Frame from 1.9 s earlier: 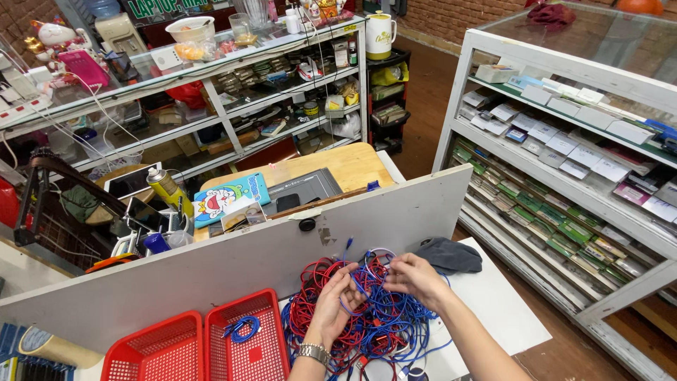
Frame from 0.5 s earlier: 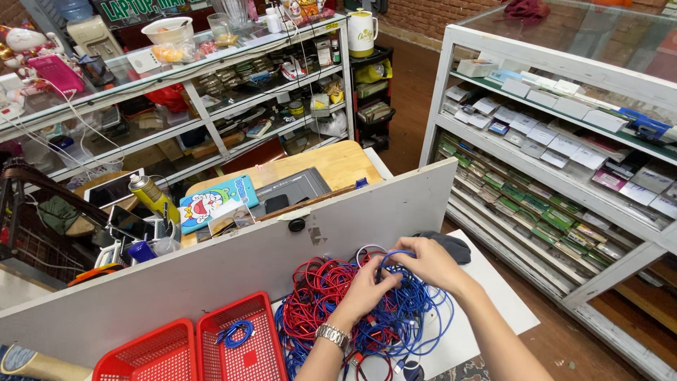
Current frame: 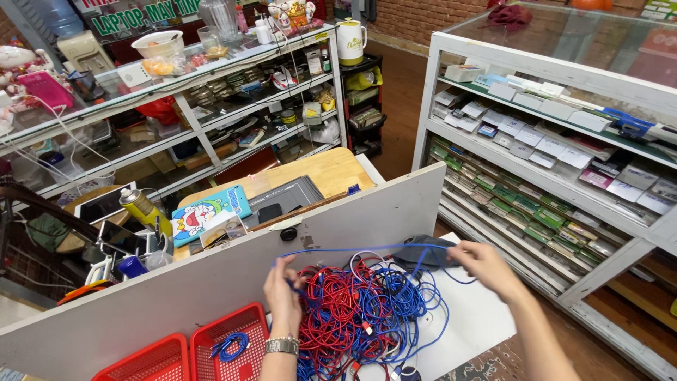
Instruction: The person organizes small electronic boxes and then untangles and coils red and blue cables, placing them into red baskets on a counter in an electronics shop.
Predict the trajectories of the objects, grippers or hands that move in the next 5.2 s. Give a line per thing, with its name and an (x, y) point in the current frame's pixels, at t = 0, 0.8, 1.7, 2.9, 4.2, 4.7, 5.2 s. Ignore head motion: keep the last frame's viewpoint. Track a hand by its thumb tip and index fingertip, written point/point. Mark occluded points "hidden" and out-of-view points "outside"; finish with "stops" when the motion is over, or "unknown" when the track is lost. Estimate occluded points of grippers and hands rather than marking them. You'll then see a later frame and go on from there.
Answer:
blue cable: (365, 249) (344, 259) (379, 289) (381, 260) (377, 277) (361, 256) (365, 228)
left hand: (281, 259)/(295, 258) (267, 253)/(283, 253) (377, 280)/(369, 306) (370, 261)/(390, 270) (375, 260)/(387, 284) (370, 263)/(367, 270) (372, 230)/(383, 233)
right hand: (448, 255)/(448, 265) (473, 259)/(476, 275) (376, 295)/(374, 293) (407, 249)/(404, 253) (409, 255)/(406, 265) (407, 267)/(402, 276) (384, 289)/(374, 298)

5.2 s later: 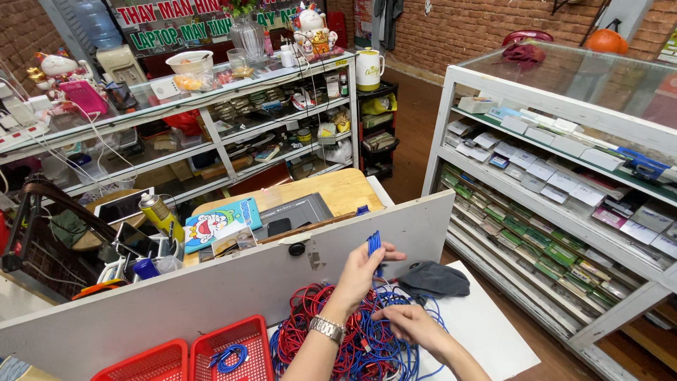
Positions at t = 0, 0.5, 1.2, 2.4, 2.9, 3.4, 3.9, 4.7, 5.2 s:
blue cable: (374, 248) (394, 288) (368, 277) (380, 296) (340, 305) (244, 345) (227, 358) (234, 351) (234, 351)
left hand: (381, 250)/(392, 254) (395, 281)/(398, 301) (377, 275)/(381, 282) (378, 298)/(380, 288) (338, 298)/(330, 294) (232, 352)/(228, 346) (226, 363)/(213, 352) (320, 292)/(324, 287) (346, 328)/(334, 305)
right hand: (390, 311)/(379, 320) (416, 279)/(410, 278) (383, 296)/(381, 290) (385, 293)/(385, 293) (354, 305)/(352, 298) (264, 336)/(261, 337) (237, 366)/(245, 355) (343, 327)/(341, 304) (349, 243)/(354, 248)

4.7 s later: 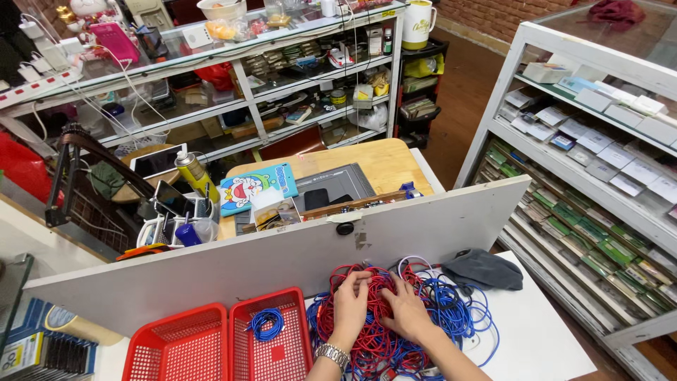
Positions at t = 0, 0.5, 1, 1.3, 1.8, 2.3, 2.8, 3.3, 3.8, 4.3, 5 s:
red cable: hidden (399, 237) (401, 241) (388, 239) (434, 248) (454, 248) (443, 261) (479, 285) (433, 246) (379, 287) (392, 285)
left hand: (365, 280)/(368, 275) (386, 317)/(375, 292) (371, 242)/(368, 236) (368, 238)/(366, 232) (392, 276)/(391, 263) (383, 282)/(383, 283) (435, 260)/(433, 259) (377, 295)/(380, 305) (401, 265)/(406, 284) (382, 249)/(395, 251) (390, 255)/(404, 260)
right hand: (385, 317)/(383, 292) (406, 234)/(410, 239) (454, 211)/(450, 214) (455, 261)/(468, 223) (469, 231)/(458, 238) (536, 214)/(522, 220) (457, 267)/(449, 261) (533, 253)/(533, 257) (455, 241)/(444, 247) (384, 321)/(375, 332) (403, 335)/(391, 345)

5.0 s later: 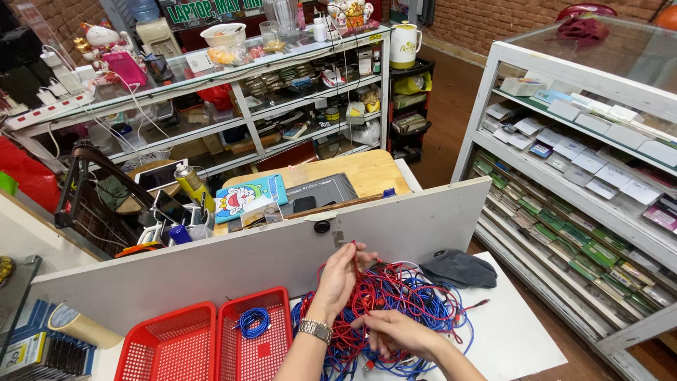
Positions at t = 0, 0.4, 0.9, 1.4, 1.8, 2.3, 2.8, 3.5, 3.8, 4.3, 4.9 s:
red cable: (358, 273) (387, 272) (344, 250) (360, 253) (386, 270) (390, 263) (391, 257) (411, 259) (410, 265) (415, 272) (305, 305)
left hand: (354, 245)/(368, 249) (377, 273)/(385, 297) (364, 257)/(359, 259) (351, 238)/(364, 248) (375, 259)/(378, 277) (381, 255)/(387, 260) (384, 250)/(384, 251) (402, 251)/(407, 252) (404, 254)/(407, 256) (409, 262)/(410, 260) (295, 299)/(290, 290)
right hand: (368, 319)/(358, 330) (409, 255)/(408, 263) (378, 314)/(370, 316) (386, 298)/(374, 298) (394, 264)/(391, 270) (400, 251)/(390, 253) (418, 255)/(411, 253) (429, 253)/(420, 252) (431, 260)/(422, 255) (423, 266)/(412, 255) (320, 291)/(312, 281)

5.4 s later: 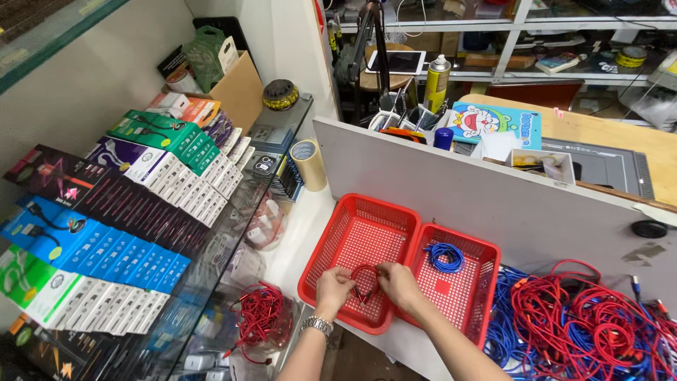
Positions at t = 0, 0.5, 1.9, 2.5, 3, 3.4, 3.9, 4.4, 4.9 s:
red cable: (365, 283) (356, 297) (382, 301) stops
red cable: hidden hidden hidden hidden (669, 341) outside outside outside outside
left hand: (353, 282)/(350, 277) (347, 286)/(345, 278) (567, 309)/(559, 298) (609, 280)/(597, 273) (656, 351)/(652, 323) (626, 314)/(618, 320) outside (592, 312)/(584, 301) (635, 329)/(628, 323)
right hand: (380, 277)/(376, 265) (370, 286)/(368, 284) outside outside/(670, 360) outside outside (645, 319)/(622, 332) outside outside

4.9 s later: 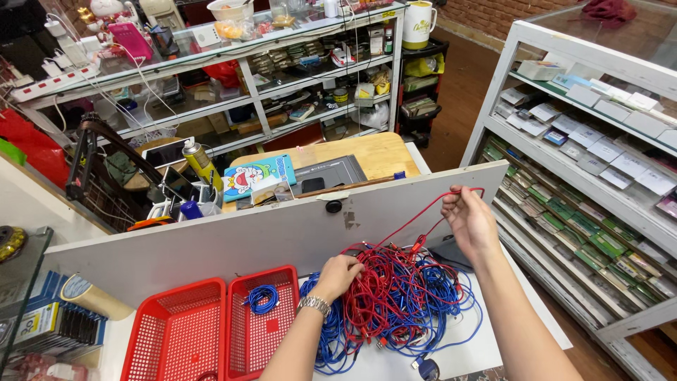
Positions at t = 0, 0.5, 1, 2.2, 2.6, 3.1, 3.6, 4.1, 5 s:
red cable: (428, 210) (381, 201) (368, 243) (435, 240) (410, 224) (384, 251) (394, 243) (363, 228) (366, 232)
left hand: (363, 260)/(362, 258) (358, 205)/(365, 195) (353, 236)/(373, 247) (383, 242)/(391, 250) (372, 249)/(377, 264) (376, 258)/(382, 261) (367, 270)/(368, 296) (358, 214)/(371, 219) (376, 235)/(386, 226)
right hand: (466, 186)/(451, 187) (357, 245)/(355, 256) (364, 263)/(374, 286) (475, 241)/(477, 233) (440, 222)/(433, 227) (397, 247)/(394, 250) (437, 214)/(430, 218) (364, 291)/(353, 301) (399, 306)/(384, 316)

